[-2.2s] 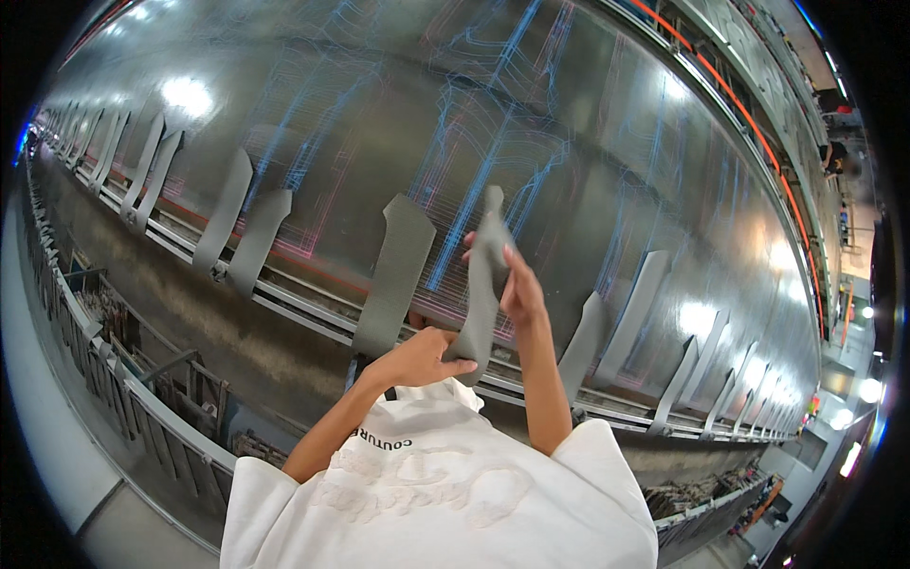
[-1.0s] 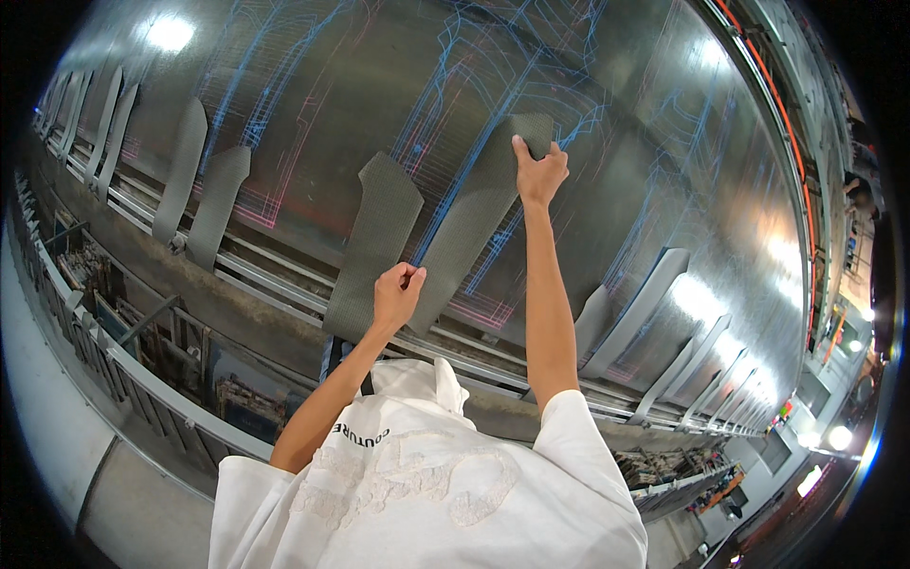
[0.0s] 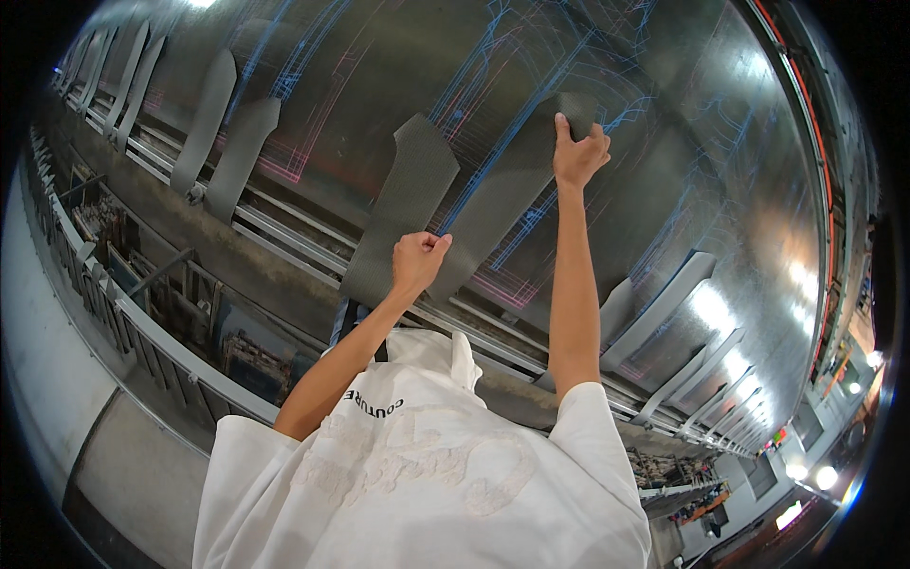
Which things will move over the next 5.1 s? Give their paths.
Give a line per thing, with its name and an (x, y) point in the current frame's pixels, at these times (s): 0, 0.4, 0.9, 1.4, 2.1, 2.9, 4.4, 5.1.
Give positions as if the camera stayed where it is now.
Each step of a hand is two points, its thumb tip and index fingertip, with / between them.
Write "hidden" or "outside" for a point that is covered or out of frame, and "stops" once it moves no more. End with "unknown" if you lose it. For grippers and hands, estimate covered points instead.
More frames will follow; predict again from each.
long gray fabric strip: (508, 195) (507, 196) (498, 200) (523, 175) (521, 188) stops
long gray fabric strip: (242, 156) (242, 156) (242, 156) (242, 156) (242, 156) (204, 197) (287, 87) (285, 89)
left hand: (449, 237)/(438, 248) (448, 237)/(439, 251) (450, 237)/(438, 251) (453, 240)/(433, 249) (273, 245)/(276, 256) (167, 242)/(187, 221) (243, 153)/(244, 160) (242, 143)/(244, 151)
right hand: (559, 117)/(577, 121) (560, 118)/(577, 119) (557, 114)/(599, 100) (454, 255)/(469, 215) (284, 217)/(302, 206) (202, 173)/(211, 158) (337, 3)/(374, 4) (337, 5)/(375, 1)

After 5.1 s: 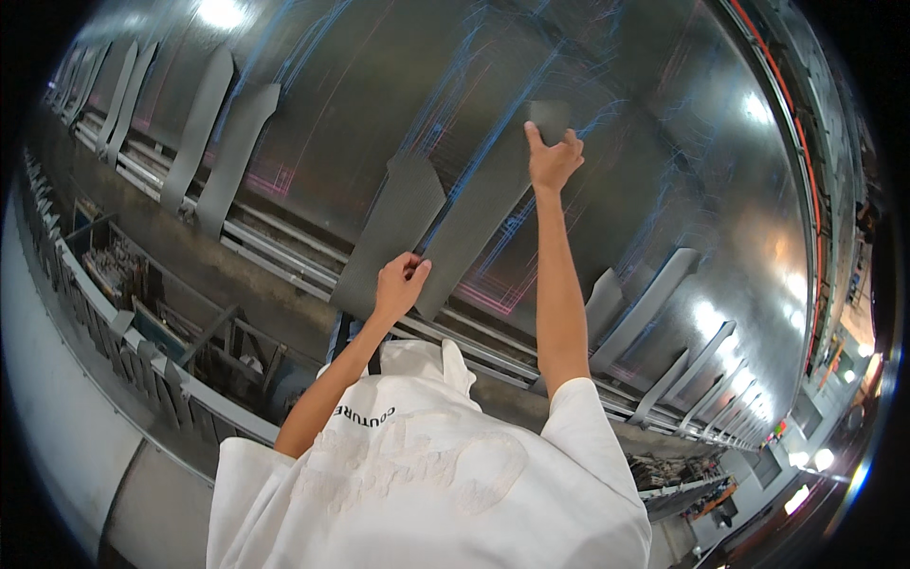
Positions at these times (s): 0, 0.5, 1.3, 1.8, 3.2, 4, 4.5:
long gray fabric strip: (481, 213) (484, 211) (485, 211) (483, 212) (496, 194) stops
long gray fabric strip: (236, 156) (236, 156) (236, 156) (236, 156) (241, 158) (197, 137) (258, 99)
left hand: (429, 263)/(421, 266) (429, 262)/(422, 267) (430, 259)/(421, 267) (432, 264)/(414, 267) (198, 265)/(206, 268) (192, 189)/(208, 180) (236, 174)/(239, 180)
right hand: (529, 126)/(560, 131) (530, 126)/(563, 132) (533, 123)/(579, 118) (500, 158)/(522, 125) (254, 161)/(264, 172) (258, 68)/(284, 57) (321, 29)/(342, 34)

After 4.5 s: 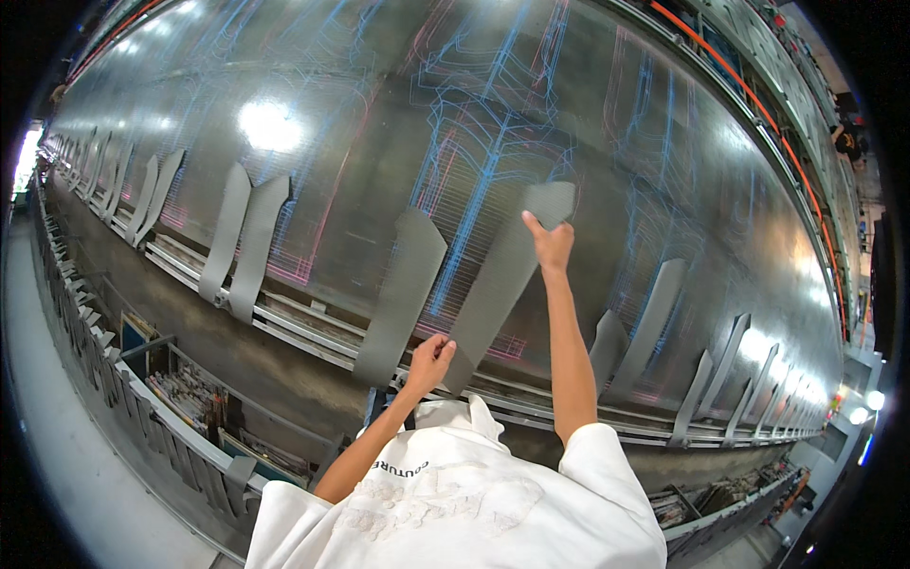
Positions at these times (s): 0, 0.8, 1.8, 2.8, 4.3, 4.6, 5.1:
long gray fabric strip: (502, 284) (477, 269) (474, 272) (475, 275) (483, 256) stops
left hand: (453, 343)/(449, 346) (437, 324)/(431, 337) (436, 321)/(429, 335) (440, 320)/(435, 331) (419, 334)/(409, 341) (365, 344)/(358, 351) (251, 340)/(253, 349)
right hand: (529, 213)/(539, 217) (499, 200)/(517, 205) (495, 199)/(518, 202) (498, 199)/(527, 199) (448, 340)/(453, 311) (452, 342)/(449, 331) (287, 282)/(309, 289)

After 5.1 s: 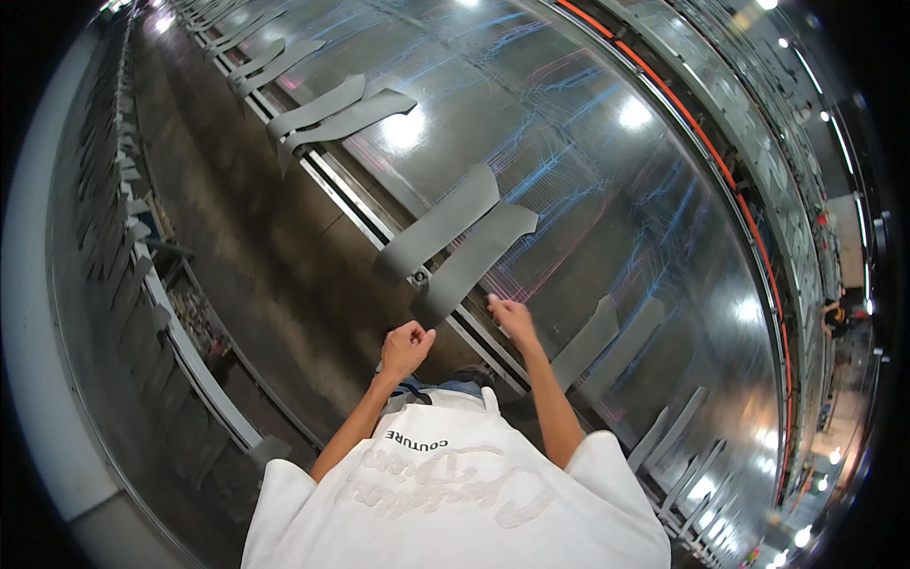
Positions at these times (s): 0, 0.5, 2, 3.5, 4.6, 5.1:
long gray fabric strip: (475, 259) (470, 244) (505, 239) (505, 240) (508, 233) (518, 215)
left hand: (434, 333)/(422, 342) (440, 265)/(434, 253) (460, 253)/(452, 259) (463, 251)/(456, 258) (463, 251)/(452, 255) (452, 276)/(434, 274)
right hand: (492, 298)/(494, 312) (483, 249)/(475, 243) (544, 190)/(563, 204) (545, 188)/(561, 199) (544, 185)/(565, 168) (461, 270)/(478, 241)

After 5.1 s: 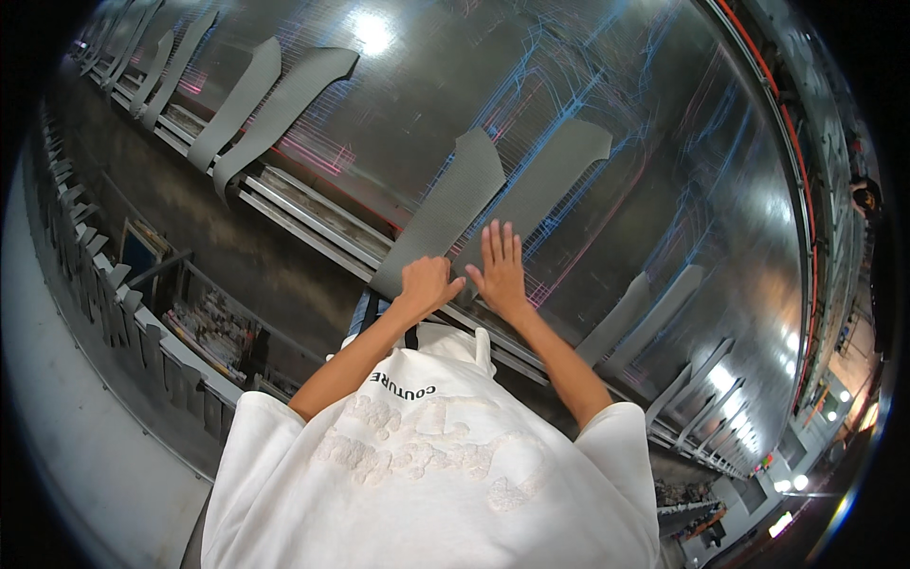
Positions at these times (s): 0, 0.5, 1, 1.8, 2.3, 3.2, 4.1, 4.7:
long gray fabric strip: (280, 111) (280, 111) (296, 122) (283, 115) (332, 80) (334, 80) (337, 86) (336, 87)
left hand: (462, 282)/(441, 283) (394, 265)/(377, 273) (234, 244)/(237, 255) (231, 178)/(237, 179) (288, 127)/(286, 137) (291, 129)/(286, 139) stops
right hand: (472, 265)/(488, 228) (446, 270)/(459, 223) (287, 135)/(292, 143) (355, 64)/(361, 60) (392, 16)/(419, 29) (386, 22)/(416, 28) (390, 22)/(424, 27) (387, 20)/(414, 27)

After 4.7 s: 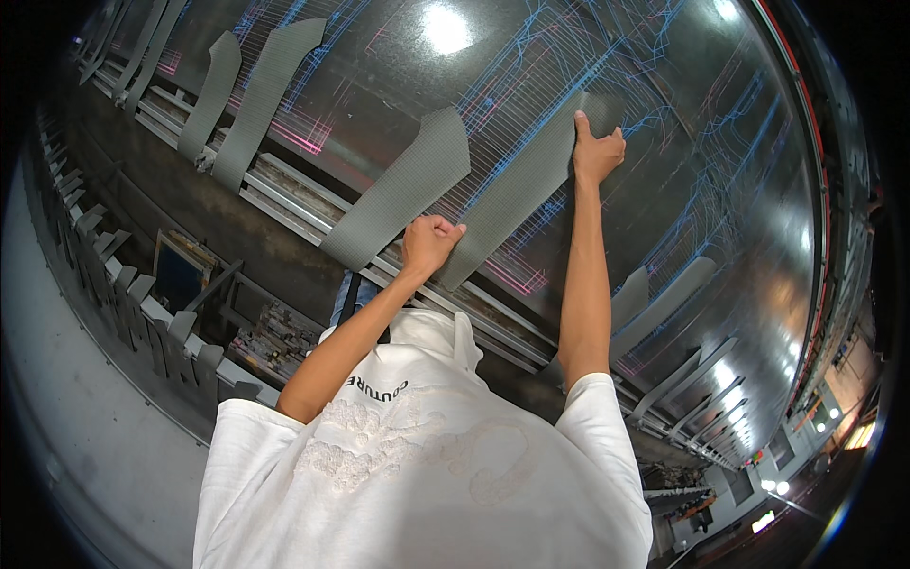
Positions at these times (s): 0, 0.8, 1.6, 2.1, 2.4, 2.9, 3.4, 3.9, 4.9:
long gray fabric strip: (522, 189) (522, 189) (528, 186) (536, 175) stops
long gray fabric strip: (264, 98) (264, 98) (264, 98) (264, 98) (264, 98) (246, 110) (237, 120) (301, 53) (316, 55)
left hand: (464, 229)/(450, 236) (465, 229)/(451, 237) (464, 240)/(445, 249) (401, 236)/(380, 245) (331, 236)/(319, 247) (183, 193)/(185, 182) (199, 167)/(222, 152) (261, 113)/(262, 123) (268, 106)/(266, 117)
right hand: (578, 114)/(599, 127) (577, 114)/(598, 128) (511, 173)/(535, 140) (452, 258)/(465, 219) (328, 200)/(355, 176) (241, 126)/(250, 131) (298, 41)/(315, 31) outside outside

